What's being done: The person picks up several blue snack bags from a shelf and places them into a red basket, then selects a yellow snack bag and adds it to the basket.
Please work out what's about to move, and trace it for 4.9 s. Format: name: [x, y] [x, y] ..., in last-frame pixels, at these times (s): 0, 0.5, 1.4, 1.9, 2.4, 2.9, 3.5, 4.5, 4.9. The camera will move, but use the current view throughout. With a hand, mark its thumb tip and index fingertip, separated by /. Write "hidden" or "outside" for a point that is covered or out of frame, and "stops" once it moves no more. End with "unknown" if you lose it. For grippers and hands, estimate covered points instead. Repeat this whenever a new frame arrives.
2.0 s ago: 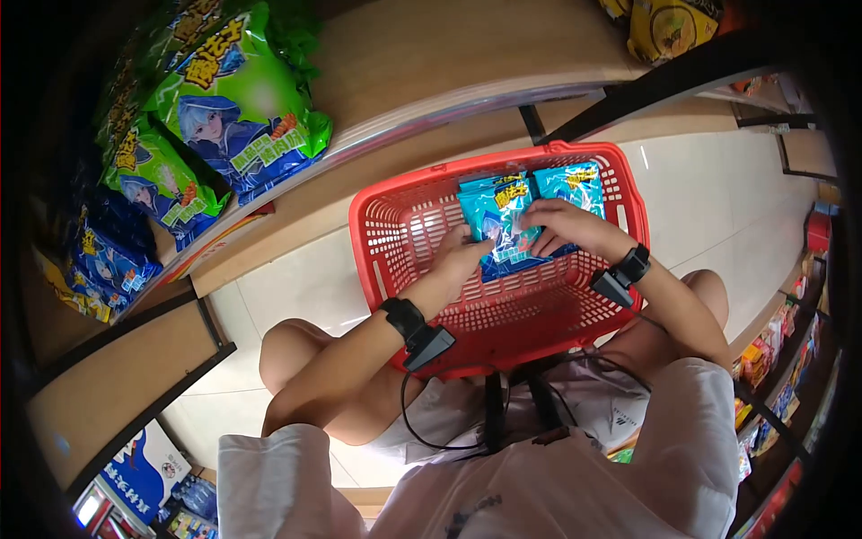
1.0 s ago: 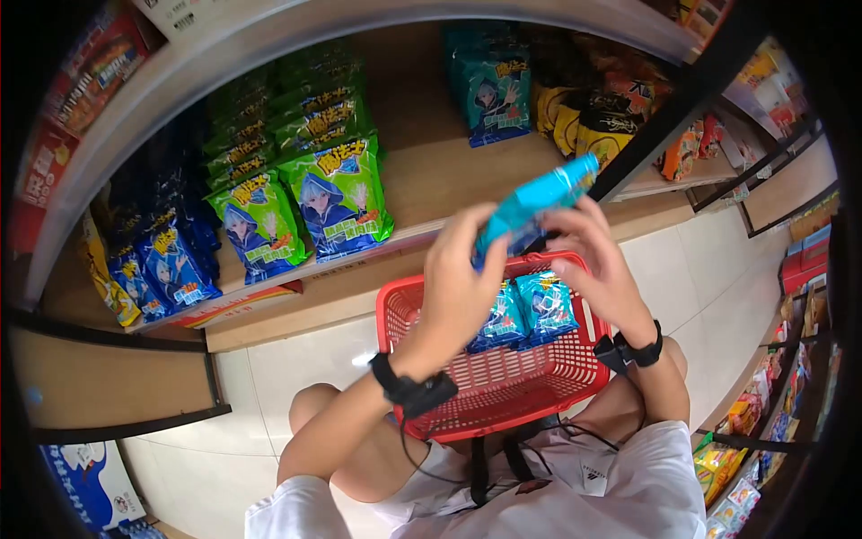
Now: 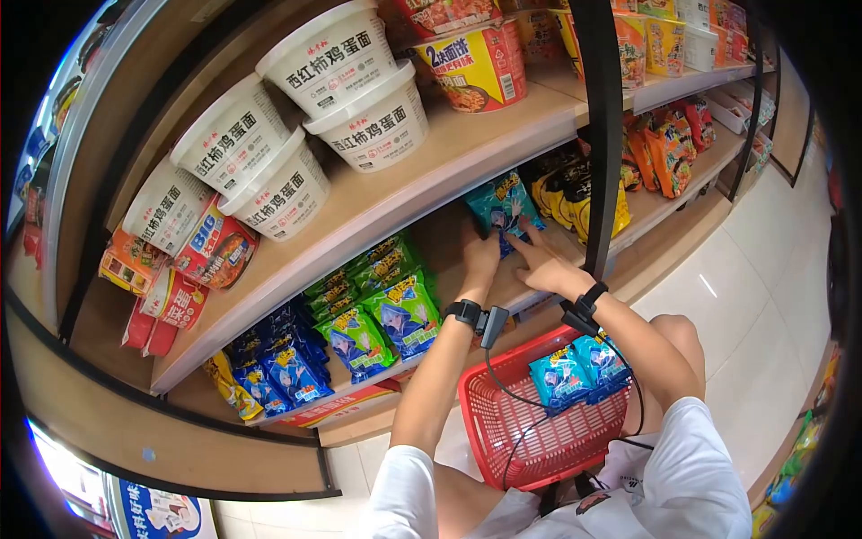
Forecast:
teal snack bag bunch: [602, 364] [602, 364] [602, 364] [602, 364] [602, 364] [604, 355] [599, 359] [540, 237] [523, 229]
left hand: [492, 226]/[472, 214] [506, 221]/[493, 211] [552, 382]/[551, 380] [578, 390]/[582, 402] [580, 408]/[576, 395] [584, 391]/[575, 377] [593, 370]/[589, 371] [530, 248]/[526, 248] [508, 254]/[494, 237]
right hand: [520, 271]/[508, 233] [518, 268]/[513, 230] [567, 366]/[568, 360] [542, 365]/[545, 349] [599, 342]/[602, 330] [613, 337]/[618, 331] [602, 345]/[606, 329] [571, 305]/[564, 282] [531, 290]/[522, 259]

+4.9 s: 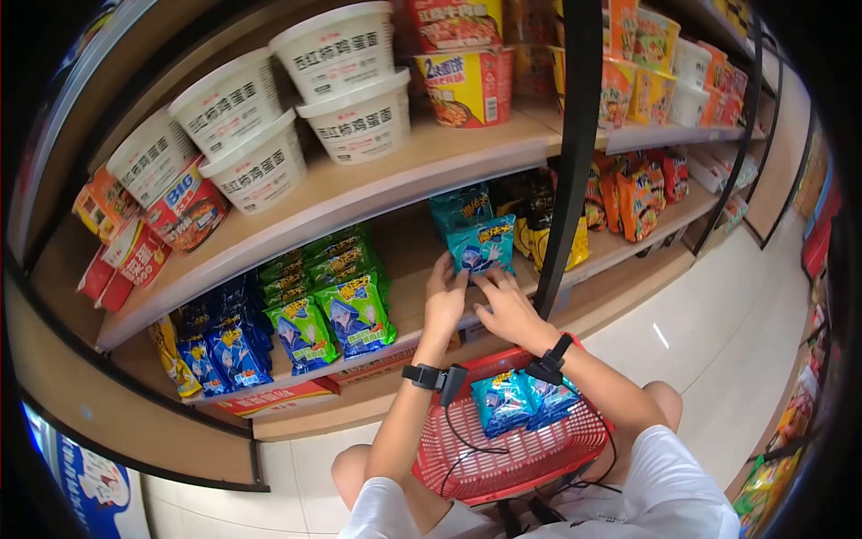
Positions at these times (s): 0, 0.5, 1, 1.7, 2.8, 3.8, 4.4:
teal snack bag bunch: [482, 248] [472, 233] [473, 230] [473, 230] [473, 230] hidden hidden
teal snack bag bunch: [550, 396] [550, 396] [550, 396] [548, 383] [492, 265] [482, 241] [479, 225]
left hand: [463, 270]/[453, 252] [469, 277]/[458, 257] [508, 316]/[509, 308] [538, 394]/[535, 392] [485, 276]/[478, 271] [463, 273]/[456, 255] [461, 274]/[448, 256]
right hand: [481, 306]/[477, 276] [476, 298]/[470, 263] [527, 335]/[531, 337] [551, 376]/[558, 380] [501, 320]/[504, 278] [474, 277]/[490, 248] [475, 257]/[492, 236]

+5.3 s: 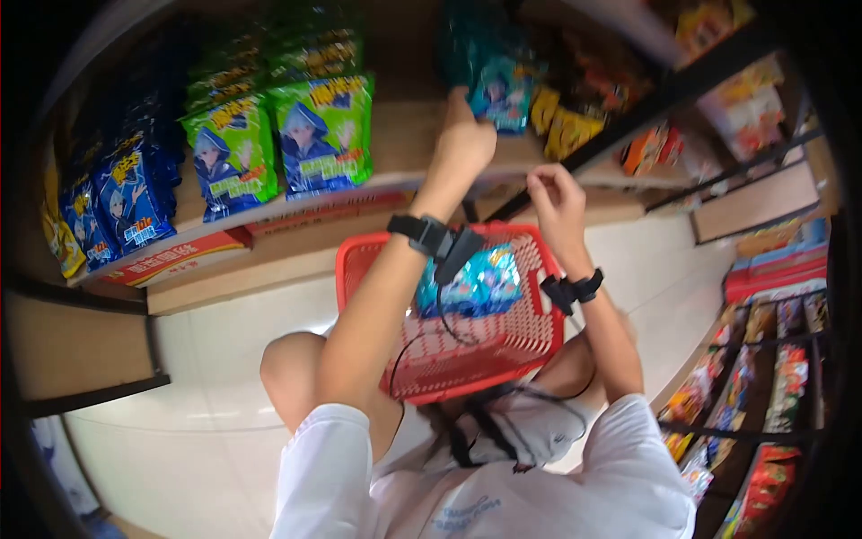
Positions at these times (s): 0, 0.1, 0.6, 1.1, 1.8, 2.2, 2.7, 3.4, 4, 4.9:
teal snack bag bunch: [444, 286] [444, 286] [444, 286] [450, 276] [455, 278] [505, 237] [521, 107] [509, 107] stops
left hand: [482, 111]/[461, 88] [498, 116]/[480, 104] [480, 273]/[472, 275] [448, 282]/[441, 281] [460, 282]/[460, 270] [501, 247]/[506, 231] [517, 115]/[512, 104] [502, 152]/[494, 131] [478, 278]/[477, 269] [490, 283]/[480, 279]
right hand: [533, 178]/[532, 175] [526, 204]/[524, 207] [495, 270]/[493, 264] [475, 285]/[481, 279] [472, 278]/[474, 275] [505, 253]/[517, 238] [548, 181]/[563, 143] [509, 180]/[522, 148] [524, 248]/[526, 247] [508, 269]/[512, 266]

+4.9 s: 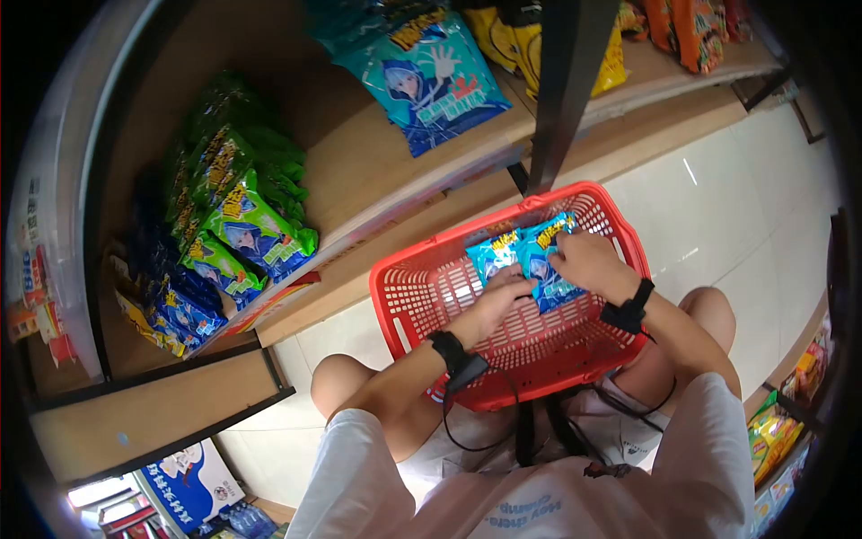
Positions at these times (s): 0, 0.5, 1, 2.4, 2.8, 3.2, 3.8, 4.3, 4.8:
teal snack bag bunch: [552, 261] [526, 206] [425, 110] [441, 85] stops
teal snack bag bunch: [496, 259] [496, 259] [496, 259] [496, 259] [496, 259] [503, 270] [508, 279] [445, 265] [284, 117]
left hand: [535, 280]/[531, 269] [495, 247]/[465, 224] [399, 141]/[381, 127] [486, 272]/[486, 273] [496, 272]/[489, 271] [497, 273]/[489, 269] [493, 291]/[480, 286] [424, 305]/[400, 276] [278, 133]/[271, 125]
right hand: [554, 259]/[565, 250] [547, 262]/[552, 216] [458, 241]/[423, 183] [500, 249]/[514, 248] [521, 260]/[529, 245] [514, 265]/[524, 245] [523, 264]/[528, 254] [490, 273]/[510, 250] [310, 216]/[297, 164]

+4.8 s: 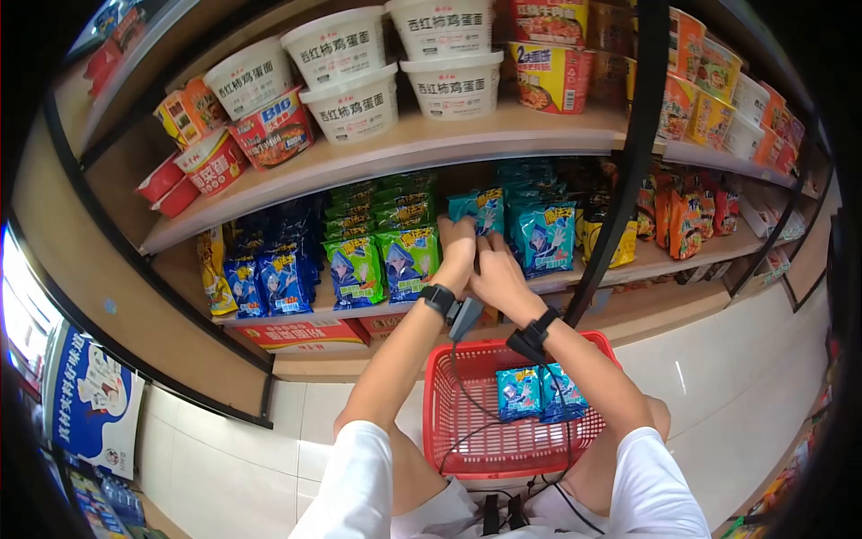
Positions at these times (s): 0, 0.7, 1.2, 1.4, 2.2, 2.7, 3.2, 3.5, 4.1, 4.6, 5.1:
teal snack bag bunch: [477, 213] [484, 185] hidden hidden hidden hidden hidden hidden [468, 175] stops
left hand: [467, 219]/[458, 212] [477, 219]/[467, 203] [477, 195]/[471, 176] [471, 189]/[469, 168] [470, 177]/[472, 167] [471, 181]/[472, 174] [466, 184]/[470, 176] [479, 178]/[483, 173] [472, 202]/[480, 190] [519, 257]/[530, 256] [536, 281]/[554, 293]
right hand: [471, 266]/[478, 238] [476, 237]/[477, 219] [459, 227]/[467, 212] [462, 222]/[469, 205] [461, 199]/[478, 183] [467, 197]/[471, 190] [476, 185]/[475, 178] [459, 200]/[466, 187] [466, 247]/[465, 240] [525, 311]/[528, 301] [538, 300]/[534, 302]

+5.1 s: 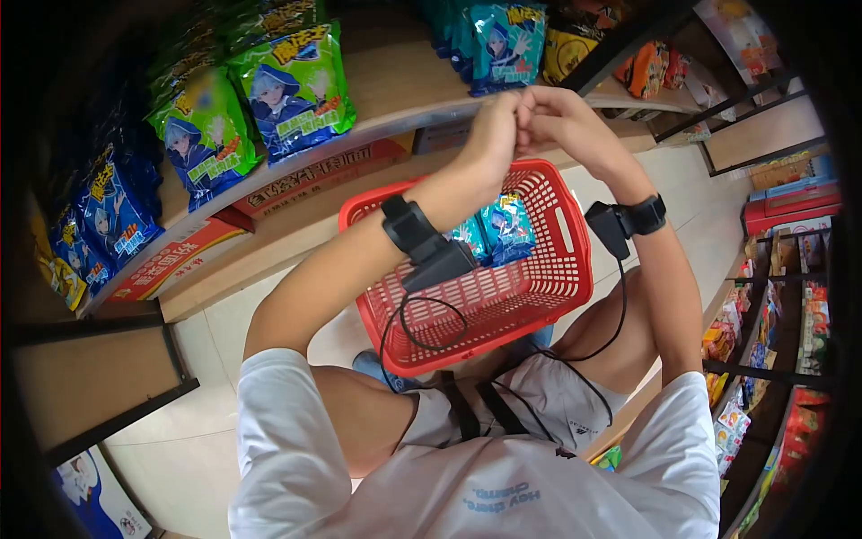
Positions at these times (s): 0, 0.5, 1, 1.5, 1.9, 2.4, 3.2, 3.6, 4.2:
teal snack bag bunch: [467, 239] [467, 239] [467, 239] [459, 238] [451, 235] [475, 195] [468, 24] [411, 36] outside
left hand: [513, 97]/[539, 115] [464, 187]/[475, 200] [445, 216]/[463, 217] [422, 231]/[436, 235] [441, 228]/[443, 229] [472, 214]/[437, 188] [454, 67]/[407, 34] [423, 64]/[382, 25] [416, 11]/[378, 2]
right hand: [525, 124]/[519, 126] [482, 193]/[478, 197] [471, 224]/[465, 222] [460, 231]/[455, 237] [459, 224]/[460, 231] [490, 208]/[490, 199] [503, 28]/outside [446, 43]/outside outside

